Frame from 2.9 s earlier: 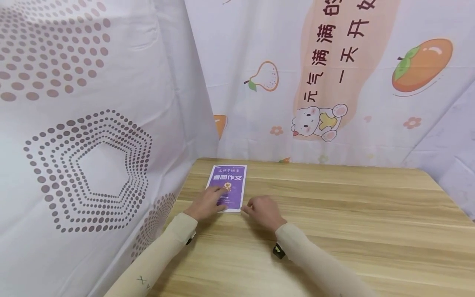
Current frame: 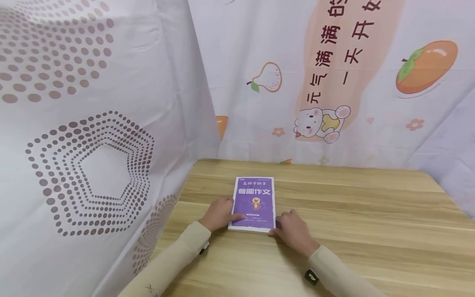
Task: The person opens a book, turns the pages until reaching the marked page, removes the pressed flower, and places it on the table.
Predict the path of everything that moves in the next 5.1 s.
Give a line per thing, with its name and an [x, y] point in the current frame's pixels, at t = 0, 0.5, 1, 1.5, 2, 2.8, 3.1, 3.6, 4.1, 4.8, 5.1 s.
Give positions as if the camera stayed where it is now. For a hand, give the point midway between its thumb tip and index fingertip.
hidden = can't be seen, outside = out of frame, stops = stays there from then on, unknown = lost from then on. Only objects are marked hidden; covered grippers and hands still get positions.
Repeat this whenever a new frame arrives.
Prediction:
left hand: [236, 216] [242, 216] [258, 231] [255, 220] [230, 200] [247, 231] [246, 230] [236, 198] [234, 212] [235, 220] [235, 220]
right hand: [272, 234] [277, 236] [278, 229] [282, 223] [275, 236] [276, 231] [275, 228] [275, 224] [271, 234] [271, 237] [271, 232]

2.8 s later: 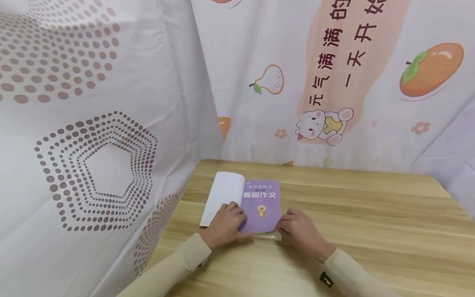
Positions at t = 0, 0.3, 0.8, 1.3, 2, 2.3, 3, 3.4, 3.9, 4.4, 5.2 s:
left hand: [247, 232] [246, 230] [236, 199] [234, 213] [235, 220] [236, 221] [243, 232] [236, 206] [233, 207] [236, 221] [243, 234]
right hand: [276, 232] [275, 229] [275, 225] [271, 235] [271, 238] [271, 233] [265, 228] [268, 222] [273, 237] [272, 235] [270, 229]

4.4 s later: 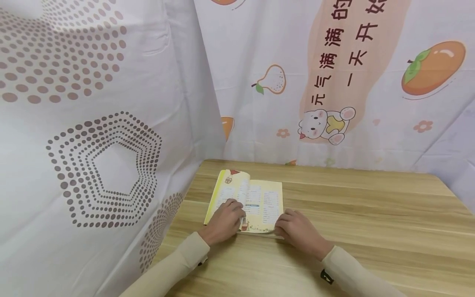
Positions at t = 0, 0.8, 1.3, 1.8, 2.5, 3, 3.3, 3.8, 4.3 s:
left hand: [240, 220] [246, 232] [238, 201] [234, 199] [239, 217] [248, 230] [248, 231] [240, 207] [236, 203]
right hand: [275, 233] [273, 227] [274, 222] [275, 233] [275, 233] [274, 233] [273, 230] [274, 219] [273, 231]

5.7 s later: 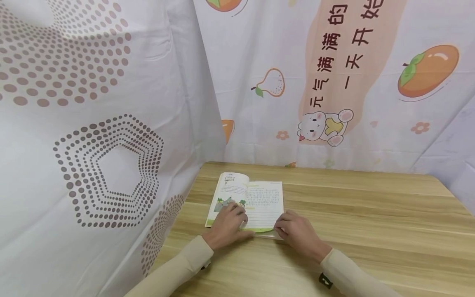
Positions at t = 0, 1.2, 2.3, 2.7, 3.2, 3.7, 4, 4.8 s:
left hand: [248, 231] [235, 202] [240, 223] [245, 225] [248, 228] [234, 201] [234, 209] [237, 218]

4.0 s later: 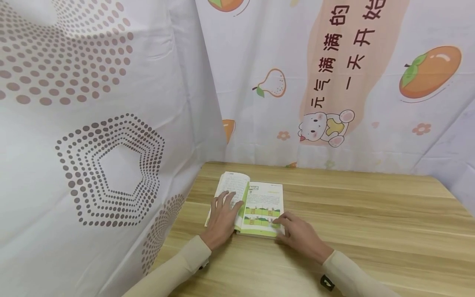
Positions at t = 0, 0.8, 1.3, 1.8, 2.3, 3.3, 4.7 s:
left hand: [235, 209] [238, 218] [244, 221] [249, 228] [238, 203] [239, 219] [243, 212]
right hand: [274, 233] [275, 232] [275, 233] [273, 228] [275, 225] [276, 233] [276, 218]

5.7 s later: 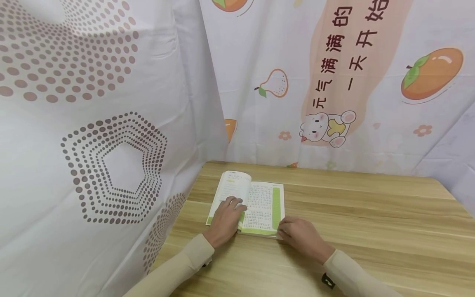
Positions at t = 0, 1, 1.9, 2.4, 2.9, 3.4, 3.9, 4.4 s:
left hand: [239, 212] [251, 228] [240, 203] [239, 206] [236, 211] [240, 217] [250, 230] [245, 217]
right hand: [277, 235] [278, 233] [279, 225] [278, 236] [279, 237] [281, 235] [280, 233] [278, 217]

